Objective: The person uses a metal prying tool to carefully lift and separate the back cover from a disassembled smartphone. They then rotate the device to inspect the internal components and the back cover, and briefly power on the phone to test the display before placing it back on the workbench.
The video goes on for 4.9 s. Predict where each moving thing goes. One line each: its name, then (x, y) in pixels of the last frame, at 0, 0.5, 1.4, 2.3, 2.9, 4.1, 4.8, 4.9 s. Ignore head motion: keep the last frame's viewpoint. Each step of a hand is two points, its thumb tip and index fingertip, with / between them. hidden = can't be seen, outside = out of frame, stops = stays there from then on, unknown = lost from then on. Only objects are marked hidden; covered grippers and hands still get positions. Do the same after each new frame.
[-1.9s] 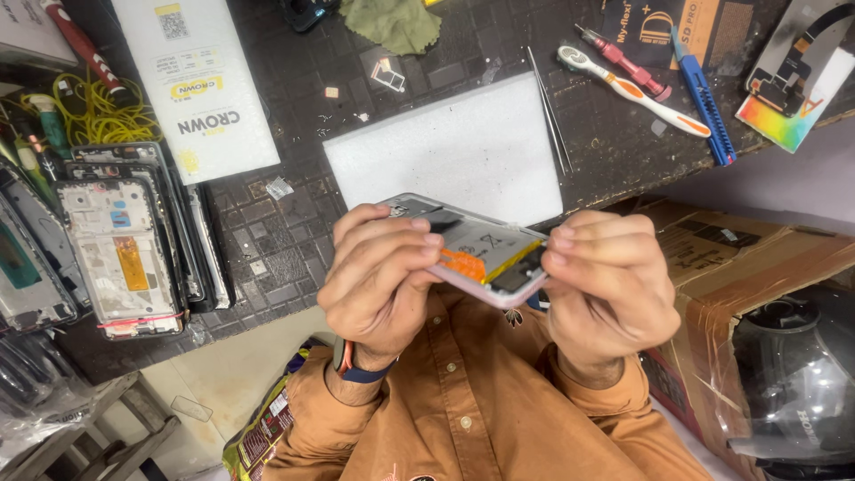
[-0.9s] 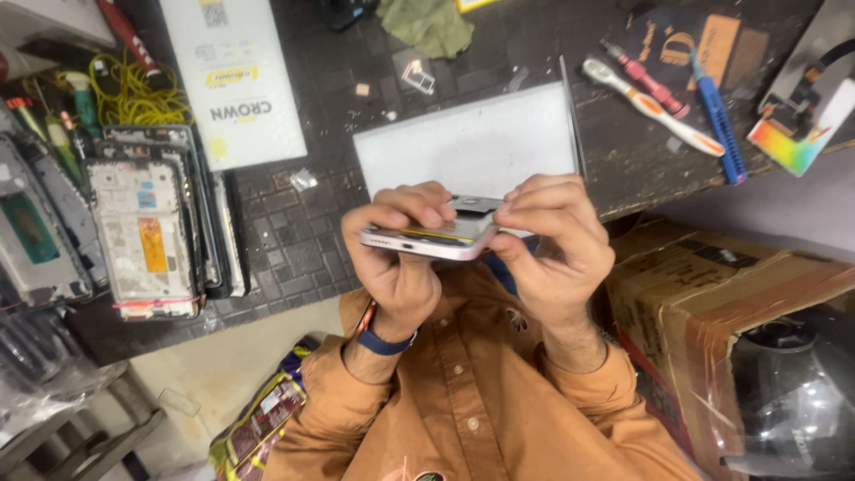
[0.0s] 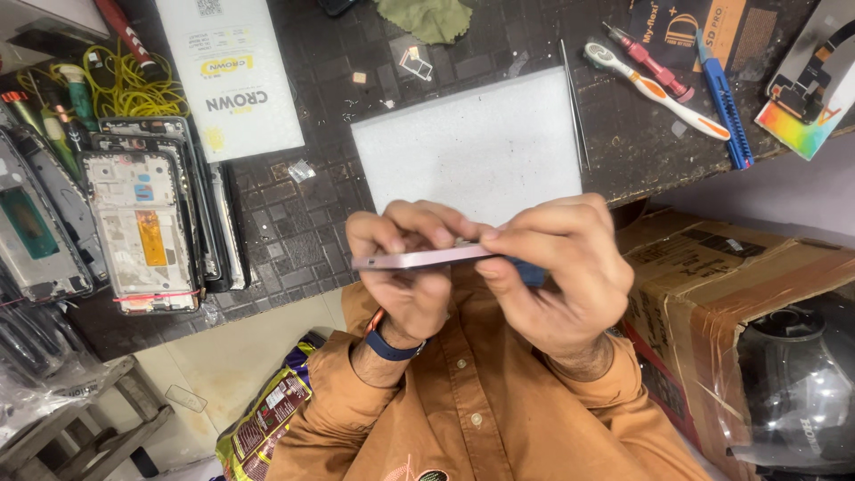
pink smartphone without back cover: (430, 255) (407, 275) (414, 306) (414, 286) (451, 217) (439, 192) stops
left hand: (432, 267)/(402, 240) (433, 292)/(377, 253) (364, 333)/(314, 291) (337, 288)/(301, 257) (352, 192)/(477, 210) (358, 148)/(493, 172) (362, 148)/(481, 172) (362, 150)/(479, 172)
right hand: (470, 257)/(497, 237) (454, 277)/(480, 258) (467, 304)/(497, 282) (458, 291)/(485, 273) (463, 210)/(493, 124) (547, 115)/(519, 105) (541, 142)/(531, 133) (539, 146)/(529, 135)

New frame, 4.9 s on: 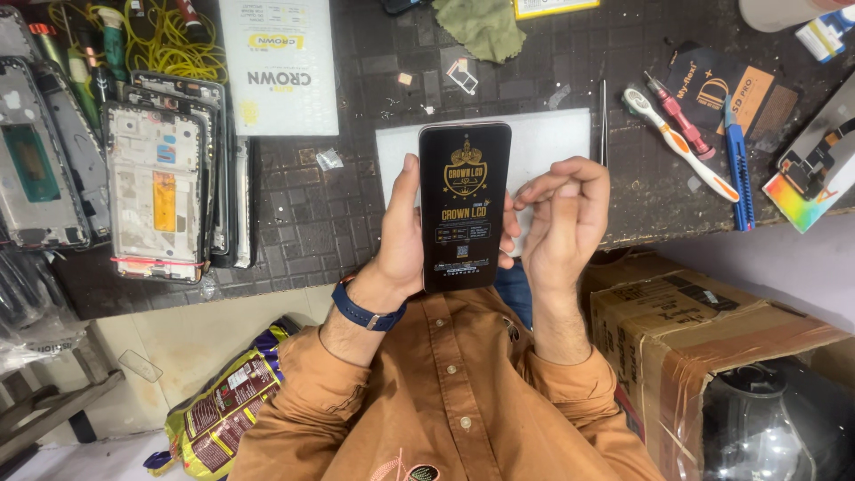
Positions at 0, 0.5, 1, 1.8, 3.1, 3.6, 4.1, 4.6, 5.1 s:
pink smartphone without back cover: (464, 206) (459, 203) (456, 203) (460, 205) (460, 204) (460, 204) (461, 215) (471, 209) (482, 205)
left hand: (402, 155)/(510, 197) (397, 155)/(506, 193) (392, 154)/(503, 192) (399, 157)/(505, 195) (398, 157)/(506, 194) (399, 157)/(506, 193) (408, 181)/(504, 184) (477, 216)/(459, 184) (476, 210)/(471, 165)

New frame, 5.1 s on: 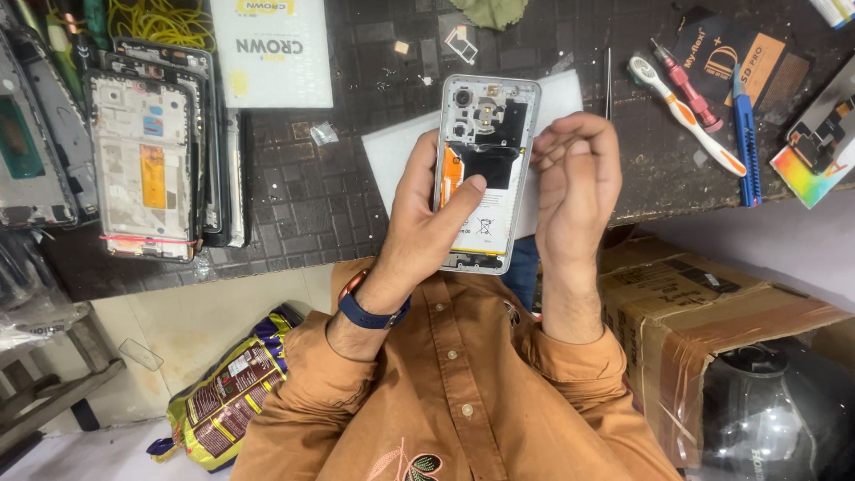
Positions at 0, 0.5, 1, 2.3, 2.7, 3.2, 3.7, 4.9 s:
pink smartphone without back cover: (485, 175) (503, 182) (519, 200) (515, 217) (517, 210) (525, 227) (487, 205) (475, 251)
left hand: (480, 180)/(473, 132) (495, 199)/(489, 144) (507, 228)/(504, 167) (505, 243)/(498, 182) (512, 234)/(499, 185) (514, 257)/(503, 210) (497, 250)/(467, 205) (458, 246)/(472, 225)
right hand: (578, 144)/(565, 131) (549, 169)/(561, 120) (533, 184)/(557, 149) (528, 194)/(541, 150) (545, 205)/(555, 159) (541, 218)/(542, 175) (516, 229)/(497, 221) (506, 250)/(474, 233)

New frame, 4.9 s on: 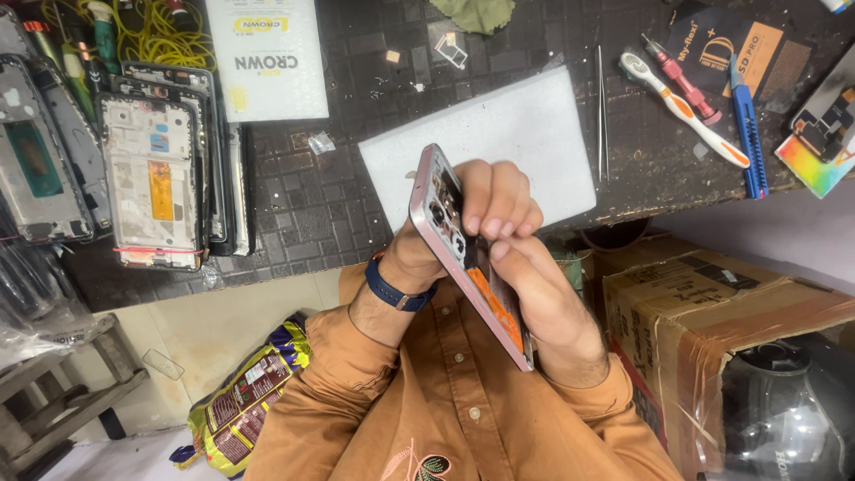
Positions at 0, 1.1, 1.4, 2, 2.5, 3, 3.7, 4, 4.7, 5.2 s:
pink smartphone without back cover: (470, 254) (492, 141) (491, 142) (492, 144) (493, 144) (498, 144) (496, 141) (489, 137) (489, 136) (486, 142)
left hand: (446, 249)/(462, 228) (483, 124)/(486, 96) (477, 122)/(486, 99) (479, 122)/(489, 107) (476, 123)/(490, 103) (463, 115)/(492, 99) (475, 115)/(494, 94) (470, 112)/(490, 89) (463, 104)/(492, 84) (459, 103)/(493, 88)
right hand: (504, 252)/(473, 237) (535, 168)/(551, 146) (507, 206)/(541, 141) (521, 184)/(544, 149) (508, 204)/(544, 143) (520, 203)/(546, 142) (478, 212)/(537, 141) (494, 205)/(537, 137) (492, 205)/(534, 139) (500, 194)/(531, 145)

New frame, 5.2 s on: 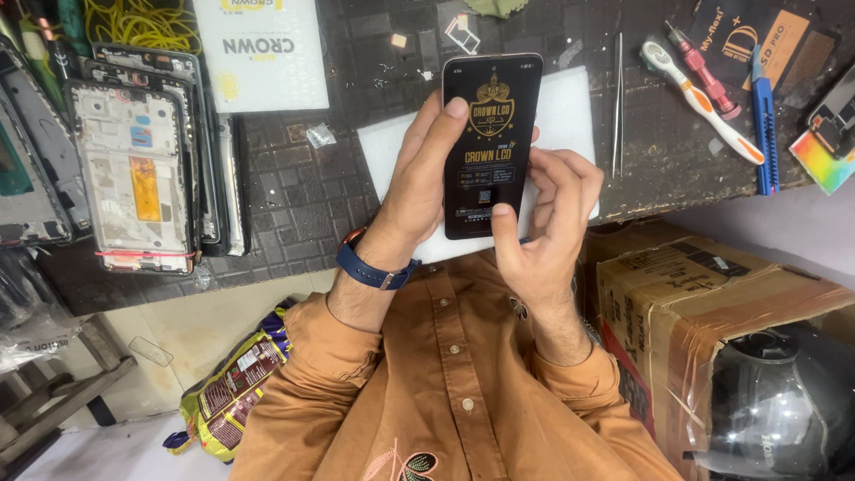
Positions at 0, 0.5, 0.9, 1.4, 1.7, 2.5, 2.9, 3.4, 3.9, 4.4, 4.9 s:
right hand: (501, 199)/(535, 149) (506, 199)/(533, 151) (500, 200)/(537, 152) (463, 220)/(486, 178) (475, 229)/(514, 184) (454, 243)/(472, 206) (470, 229)/(503, 188) (456, 236)/(479, 184) (488, 231)/(531, 179) (512, 220)/(524, 163) (505, 219)/(533, 162)

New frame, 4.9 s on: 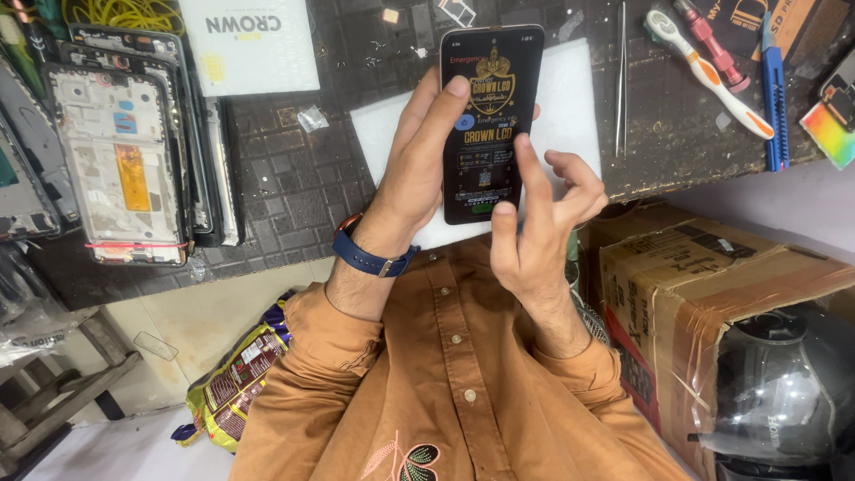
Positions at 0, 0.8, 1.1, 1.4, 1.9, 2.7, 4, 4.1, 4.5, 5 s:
left hand: (458, 86)/(494, 60) (455, 83)/(494, 62) (430, 74)/(509, 84) (428, 75)/(510, 79) (419, 72)/(501, 70) (418, 73)/(502, 69) (427, 74)/(500, 67) (427, 76)/(500, 69) (429, 75)/(506, 70) (430, 75)/(508, 73)
right hand: (502, 203)/(529, 142) (504, 197)/(549, 139) (508, 188)/(542, 134) (503, 187)/(537, 136) (497, 186)/(532, 130) (495, 191)/(528, 126) (526, 179)/(531, 132) (515, 192)/(520, 150) (487, 223)/(482, 200) (475, 232)/(465, 214)

